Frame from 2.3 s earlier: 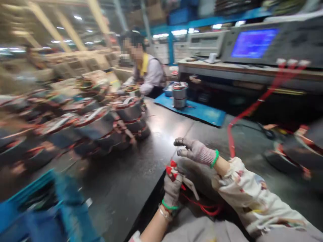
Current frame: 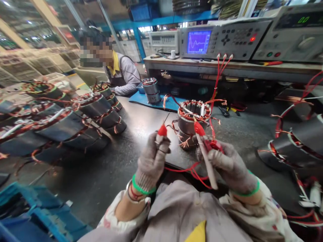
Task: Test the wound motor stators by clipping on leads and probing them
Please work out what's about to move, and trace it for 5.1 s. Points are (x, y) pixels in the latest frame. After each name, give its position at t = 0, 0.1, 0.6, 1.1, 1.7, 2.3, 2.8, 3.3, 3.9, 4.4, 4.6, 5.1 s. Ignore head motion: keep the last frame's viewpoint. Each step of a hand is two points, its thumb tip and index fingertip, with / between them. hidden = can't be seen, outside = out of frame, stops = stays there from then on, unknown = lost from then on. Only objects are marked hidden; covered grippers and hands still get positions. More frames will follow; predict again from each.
red test clip with short grip: (161, 134) (157, 125) (152, 108) (151, 106) (151, 106) (170, 137) (160, 133) (159, 132) (160, 130) (162, 131) (166, 140) (161, 132)
red test clip with long white handle: (205, 153) (203, 152) (197, 142) (197, 142) (197, 142) (195, 145) (200, 158) (200, 158) (200, 158) (200, 158) (194, 155) (189, 154)
red alligator test clip: (216, 146) (211, 141) (224, 112) (228, 106) (227, 106) (202, 132) (210, 151) (221, 123) (220, 123) (208, 142) (200, 155) hidden
left hand: (167, 143)/(164, 135) (163, 132)/(159, 126) (160, 113)/(157, 114) (159, 109)/(156, 113) (159, 110)/(156, 113) (169, 143)/(167, 139) (161, 136)/(156, 131) (160, 136)/(156, 133) (161, 134)/(158, 133) (165, 139)/(162, 137) (170, 143)/(167, 145) (166, 134)/(165, 137)
right hand: (198, 152)/(193, 148) (201, 144)/(196, 148) (221, 115)/(224, 107) (222, 106)/(222, 103) (220, 103)/(220, 101) (197, 139)/(193, 134) (202, 151)/(199, 147) (217, 122)/(214, 123) (216, 122)/(214, 123) unknown

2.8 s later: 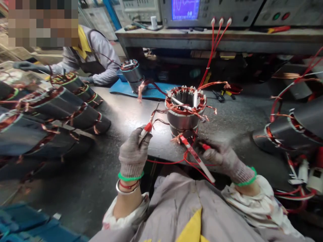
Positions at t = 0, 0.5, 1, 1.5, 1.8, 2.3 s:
red test clip with short grip: (147, 130) (145, 129) (146, 127) (149, 128) (155, 137) (149, 127)
red test clip with long white handle: (196, 157) (196, 157) (196, 157) (196, 157) (188, 156) (182, 149)
red alligator test clip: (205, 147) (216, 112) (215, 111) (202, 136) (194, 152) hidden
left hand: (148, 134)/(142, 128) (147, 134)/(142, 131) (147, 133)/(144, 130) (152, 137)/(149, 134) (160, 141)/(157, 142) (155, 130)/(154, 133)
right hand: (197, 148)/(192, 142) (212, 111)/(208, 112) (211, 111)/(208, 112) unknown

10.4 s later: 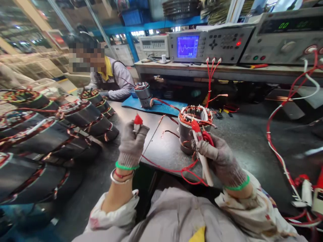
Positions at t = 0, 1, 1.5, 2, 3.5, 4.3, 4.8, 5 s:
red test clip with short grip: (137, 123) (154, 107) (154, 106) (156, 126) (159, 116) (160, 117) stops
red test clip with long white handle: (201, 151) (199, 144) (199, 144) (194, 134) (192, 161) stops
red alligator test clip: (208, 139) (223, 103) (223, 104) (204, 146) (215, 118) stops
left hand: (146, 128)/(142, 123) (161, 109)/(158, 115) (162, 109)/(158, 116) (158, 132)/(156, 129) (165, 121)/(161, 124) stops
right hand: (195, 142)/(192, 141) (219, 104)/(218, 102) (218, 103)/(218, 100) (194, 149)/(201, 138) (212, 119)/(211, 118) (210, 121)/(210, 117) (211, 117)/(210, 115) (211, 117)/(210, 114)

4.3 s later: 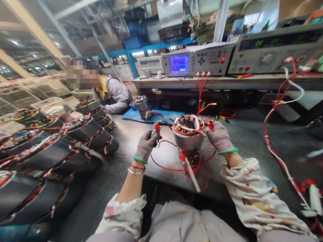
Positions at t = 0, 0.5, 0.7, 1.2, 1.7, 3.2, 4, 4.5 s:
red test clip with short grip: (156, 128) (156, 131) (156, 131) (156, 130) (156, 135) (160, 140) (158, 139) (160, 143)
red alligator test clip: (210, 126) (210, 124) (209, 124) (209, 124) hidden (201, 139) (205, 138) (208, 149)
left hand: (162, 134)/(159, 135) (161, 135)/(159, 137) (161, 134)/(159, 136) (160, 135)/(159, 136) (157, 143)/(155, 141) (167, 144)/(161, 146) (165, 141)/(162, 145) (166, 147)/(163, 151)

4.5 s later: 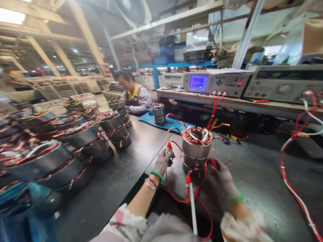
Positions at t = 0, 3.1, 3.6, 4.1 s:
red and white high-voltage probe: hidden (245, 170) (302, 218) (317, 223)
left hand: (174, 152)/(170, 156) (295, 198)/(281, 192) outside outside
right hand: (206, 166)/(204, 164) outside outside outside

